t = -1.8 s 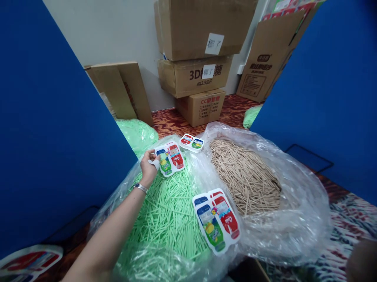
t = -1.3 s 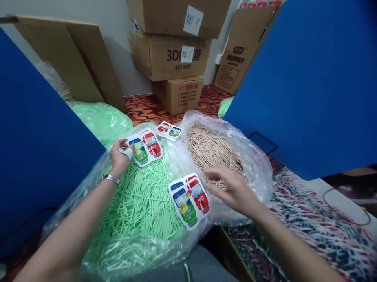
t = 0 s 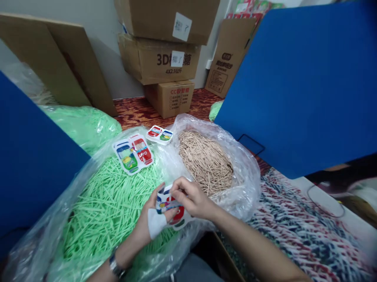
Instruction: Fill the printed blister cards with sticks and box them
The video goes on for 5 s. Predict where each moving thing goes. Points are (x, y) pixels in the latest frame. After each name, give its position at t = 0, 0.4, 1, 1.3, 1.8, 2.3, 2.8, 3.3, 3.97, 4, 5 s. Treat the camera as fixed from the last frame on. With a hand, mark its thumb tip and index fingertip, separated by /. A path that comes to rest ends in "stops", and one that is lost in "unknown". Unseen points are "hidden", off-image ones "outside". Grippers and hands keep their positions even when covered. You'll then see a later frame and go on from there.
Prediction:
printed cola and lemon soda card pack: (169, 203) (170, 207) (182, 206) (181, 206) (181, 205) (180, 205) (180, 204) (177, 202) (189, 200) (193, 198) (177, 191)
bunch of tan sticks: hidden hidden hidden hidden hidden hidden hidden (214, 169) (217, 159) (215, 157) (210, 162)
left hand: (177, 208)/(166, 183) (178, 212)/(172, 213) (191, 215)/(187, 214) (188, 215)/(184, 216) (188, 214)/(183, 217) (186, 214)/(184, 214) (187, 215)/(183, 216) (186, 210)/(184, 208) (197, 206)/(195, 195) (200, 207)/(197, 195) (183, 198)/(180, 196)
right hand: (177, 193)/(177, 195) (171, 198)/(175, 200) (204, 193)/(203, 175) (199, 187)/(200, 180) (210, 179)/(213, 176) (211, 183)/(205, 181) (216, 175)/(213, 176) (211, 168)/(210, 172) (216, 155)/(213, 157) (213, 156)/(210, 159) (208, 161)/(204, 160)

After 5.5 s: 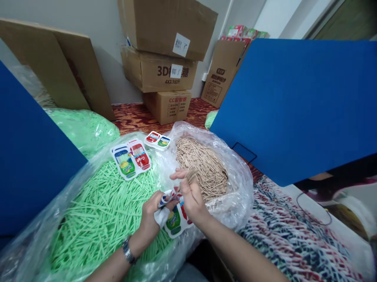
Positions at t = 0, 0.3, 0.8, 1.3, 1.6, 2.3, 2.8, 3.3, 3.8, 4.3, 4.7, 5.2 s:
printed cola and lemon soda card pack: (168, 200) (168, 195) (163, 195) (157, 190) (133, 182) (112, 179) (112, 180) (113, 179) (102, 176) (120, 173) (98, 175) (96, 179)
bunch of tan sticks: (188, 179) (175, 191) (170, 191) (165, 189) hidden hidden hidden hidden hidden hidden hidden hidden
bunch of green sticks: hidden hidden hidden hidden hidden hidden hidden hidden (138, 182) (125, 194) (136, 192) (138, 188)
left hand: (174, 203)/(170, 207) (172, 202)/(170, 202) (168, 202)/(163, 205) (153, 196)/(151, 192) (133, 189)/(132, 188) (114, 189)/(103, 200) (116, 190)/(105, 200) (116, 189)/(105, 200) (107, 184)/(100, 194) (121, 178)/(116, 188) (105, 181)/(101, 188) (106, 183)/(101, 190)
right hand: (184, 180)/(177, 177) (191, 179)/(189, 160) (179, 180)/(171, 174) (168, 183)/(165, 178) (136, 182)/(141, 175) (153, 189)/(145, 188) (145, 196)/(136, 193) (137, 195)/(139, 192) (142, 185)/(141, 186) (125, 202)/(134, 201) (137, 198)/(140, 196) (143, 195)/(142, 195)

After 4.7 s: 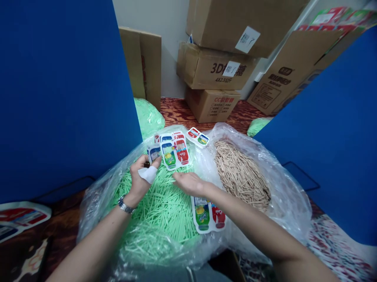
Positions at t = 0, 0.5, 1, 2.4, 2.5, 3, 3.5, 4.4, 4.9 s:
printed cola and lemon soda card pack: (155, 153) (153, 155) (155, 156) (168, 157) (167, 161) (183, 177) (180, 175) (167, 162) (170, 168)
bunch of green sticks: (174, 177) (177, 174) (170, 197) (190, 175) (196, 165) (213, 150) (187, 165) (164, 164) hidden
left hand: (160, 159)/(155, 164) (160, 161)/(155, 166) (161, 162)/(156, 167) (171, 167)/(166, 171) (170, 170)/(165, 174) (183, 186)/(177, 191) (180, 183)/(179, 184) (165, 175)/(161, 172) (170, 180)/(166, 179)
right hand: (175, 182)/(177, 181) (181, 181)/(178, 181) (171, 202)/(174, 199) (182, 174)/(183, 178) (193, 163)/(191, 166) (203, 154)/(199, 155) (186, 167)/(181, 163) (184, 171)/(183, 172) (194, 172)/(184, 163)

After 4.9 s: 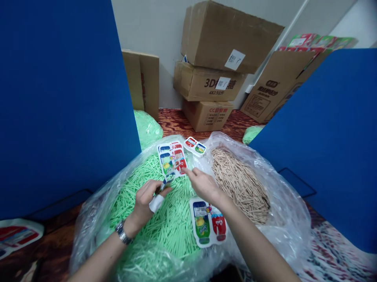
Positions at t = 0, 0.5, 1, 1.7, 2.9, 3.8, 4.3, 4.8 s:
printed cola and lemon soda card pack: (169, 178) (175, 184) (179, 179) (178, 168) (177, 163) stops
printed cola and lemon soda card pack: (210, 222) (210, 222) (210, 222) (210, 222) (212, 206) (220, 219) stops
left hand: (168, 190)/(165, 189) (175, 196)/(173, 193) (170, 190)/(172, 187) (177, 166)/(173, 164) (205, 216)/(194, 183) (222, 232)/(213, 230) (223, 234)/(216, 232) (224, 233)/(220, 233)
right hand: (193, 182)/(182, 172) (185, 178)/(182, 172) (189, 171)/(188, 170) (202, 176)/(201, 168) (218, 206)/(216, 207) (247, 219)/(250, 191) (247, 214)/(246, 204) (251, 208)/(249, 209)

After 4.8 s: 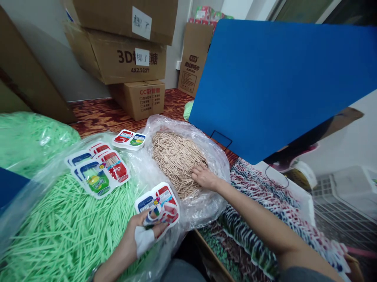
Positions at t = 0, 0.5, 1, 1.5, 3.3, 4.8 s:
printed cola and lemon soda card pack: (161, 214) (160, 212) (160, 195) hidden (158, 189) (120, 210)
bunch of tan sticks: hidden (195, 175) (200, 173) (196, 157) (164, 183) (138, 192)
left hand: (167, 223)/(164, 225) (165, 223)/(166, 216) (169, 203)/(168, 198) unknown
right hand: (195, 178)/(194, 179) (196, 177)/(194, 179) (195, 162)/(193, 166) (197, 152)/(194, 154) (173, 169)/(168, 165) (142, 184)/(137, 176)

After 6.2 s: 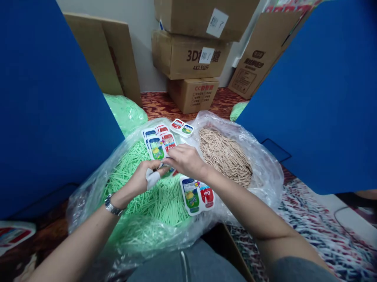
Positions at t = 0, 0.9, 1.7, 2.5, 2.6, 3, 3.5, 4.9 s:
printed cola and lemon soda card pack: (164, 166) (155, 157) (143, 158) (164, 160) (163, 161) (164, 162) (163, 164) (158, 181)
bunch of green sticks: hidden (163, 182) (171, 160) (186, 129) (186, 130) (183, 140) (163, 166) hidden
left hand: (170, 171)/(162, 177) (155, 166)/(147, 171) (147, 163)/(143, 168) (164, 171)/(158, 178) (165, 172)/(159, 178) (166, 172)/(160, 179) (163, 174)/(161, 175) (155, 184)/(157, 179)
right hand: (163, 158)/(168, 162) (166, 188)/(168, 187) (169, 157)/(166, 158) (176, 135)/(172, 136) (175, 137)/(172, 138) (173, 145)/(169, 144) (175, 147)/(171, 135) (175, 184)/(180, 185)

